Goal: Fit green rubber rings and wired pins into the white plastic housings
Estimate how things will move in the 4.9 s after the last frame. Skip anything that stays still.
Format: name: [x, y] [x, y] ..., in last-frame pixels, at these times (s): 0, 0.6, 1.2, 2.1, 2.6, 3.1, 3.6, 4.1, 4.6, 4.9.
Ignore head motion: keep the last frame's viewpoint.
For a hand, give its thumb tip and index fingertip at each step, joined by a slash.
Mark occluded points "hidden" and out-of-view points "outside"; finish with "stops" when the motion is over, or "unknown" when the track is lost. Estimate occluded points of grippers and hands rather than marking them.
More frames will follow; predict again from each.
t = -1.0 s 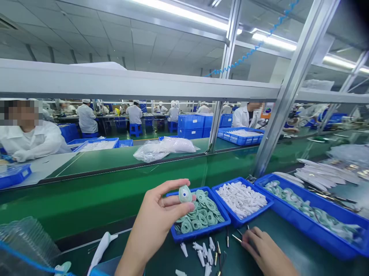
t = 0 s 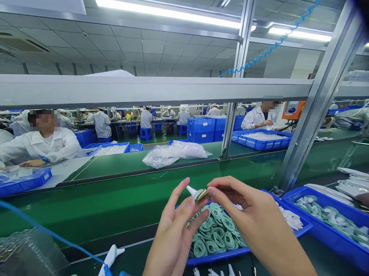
green rubber ring: [199, 195] [195, 197] [258, 220] hidden hidden hidden hidden hidden hidden hidden
wired brass pin: [202, 195] [198, 195] [262, 220] hidden hidden hidden hidden hidden hidden hidden
green rubber ring: hidden hidden hidden hidden hidden [200, 196] [199, 190] [192, 191] [188, 192] [185, 193]
small white plastic housing: hidden hidden hidden hidden hidden [237, 199] [208, 196] [200, 194] [194, 195] [190, 195]
left hand: [191, 193]/[188, 179] [188, 195]/[188, 193] [232, 219]/[221, 205] unknown
right hand: [211, 187]/[207, 194] [199, 199]/[202, 163] [254, 226]/[241, 198] outside [265, 225]/[264, 218] [237, 199]/[228, 193] [206, 194]/[200, 192] [197, 193]/[198, 201] [190, 198]/[194, 204] [191, 197]/[188, 196]

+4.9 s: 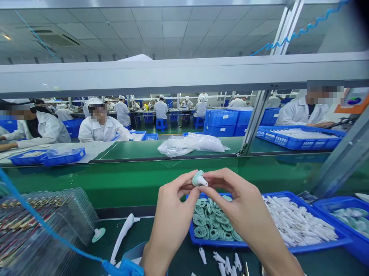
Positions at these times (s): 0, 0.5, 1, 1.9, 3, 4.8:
green rubber ring: [198, 179] [213, 192] [214, 191] [212, 191] [214, 196] hidden
wired brass pin: [281, 261] [281, 261] [281, 261] [219, 193] [215, 196] hidden
left hand: [204, 185]/[206, 171] [216, 196]/[211, 183] [213, 189]/[210, 186] [209, 185]/[211, 190] [208, 190]/[211, 195] [112, 235]/[108, 227]
right hand: [203, 183]/[200, 182] [219, 188]/[207, 182] [294, 267]/[296, 270] [212, 188]/[213, 189] [217, 187]/[212, 183] [250, 243]/[242, 238]

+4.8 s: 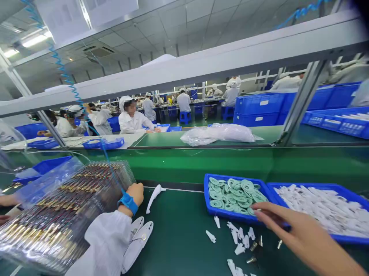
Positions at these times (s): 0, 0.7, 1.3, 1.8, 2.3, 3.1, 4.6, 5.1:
green ring with white housing: hidden [223, 168] [211, 161] [239, 180] [253, 192] [274, 203] hidden hidden
wired brass pin: [318, 242] [318, 242] [290, 216] [261, 190] [259, 193] [277, 204] hidden hidden
left hand: [146, 195]/[143, 190] [219, 155]/[214, 177] [210, 153]/[218, 158] [245, 174]/[252, 178] [262, 184]/[268, 189] [284, 195]/[281, 203] [149, 202]/[152, 191] [154, 195]/[156, 189]
right hand: [261, 214]/[255, 212] [327, 249]/[324, 251] unknown

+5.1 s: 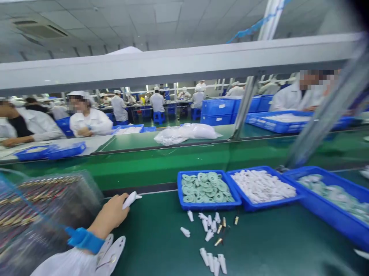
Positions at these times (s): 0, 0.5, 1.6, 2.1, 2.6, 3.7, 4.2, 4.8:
long curved white plastic handle: [130, 201] [141, 209] hidden hidden hidden hidden hidden hidden
white oval shell with wires: hidden hidden [189, 258] [159, 246] hidden hidden hidden hidden
green rubber ring: hidden hidden hidden hidden hidden [192, 175] [186, 149] [186, 155]
small white plastic housing: hidden hidden hidden hidden hidden [208, 151] [193, 153] [190, 155]
left hand: [126, 205]/[129, 198] [133, 212]/[140, 211] outside/[196, 243] [108, 267]/[119, 244] [159, 198]/[165, 192] [197, 174]/[199, 176] [189, 150]/[187, 148] [188, 157]/[183, 147]

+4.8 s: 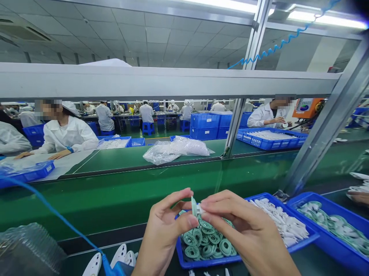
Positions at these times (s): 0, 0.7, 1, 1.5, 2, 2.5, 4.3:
green rubber ring: [194, 209] [193, 221] [186, 203] [203, 211] [202, 211] [207, 211] hidden
small white plastic housing: [201, 209] [199, 222] [193, 204] [194, 204] hidden hidden hidden
wired brass pin: hidden hidden hidden outside [233, 249] [210, 212] hidden
left hand: [199, 215]/[188, 191] [201, 232]/[195, 212] [191, 209]/[192, 195] [201, 200]/[204, 207] [200, 198]/[201, 208] [205, 200]/[208, 210] [194, 231]/[196, 227]
right hand: [202, 212]/[201, 216] [197, 225]/[197, 235] [202, 213]/[195, 207] [258, 275]/outside unknown

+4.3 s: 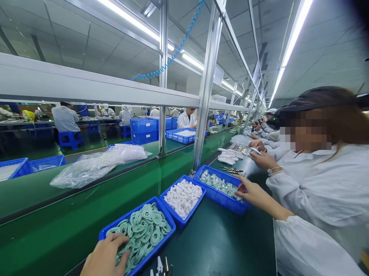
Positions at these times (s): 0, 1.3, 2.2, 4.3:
green rubber ring: hidden [119, 217] [95, 216] [212, 236]
small white plastic housing: hidden hidden [110, 214] [217, 234]
left hand: [125, 249]/[130, 242] [122, 215]/[123, 208] [102, 218]/[100, 208] outside
right hand: [230, 188]/[229, 180] [178, 204]/[180, 203] [107, 217]/[105, 216] [212, 235]/[214, 235]

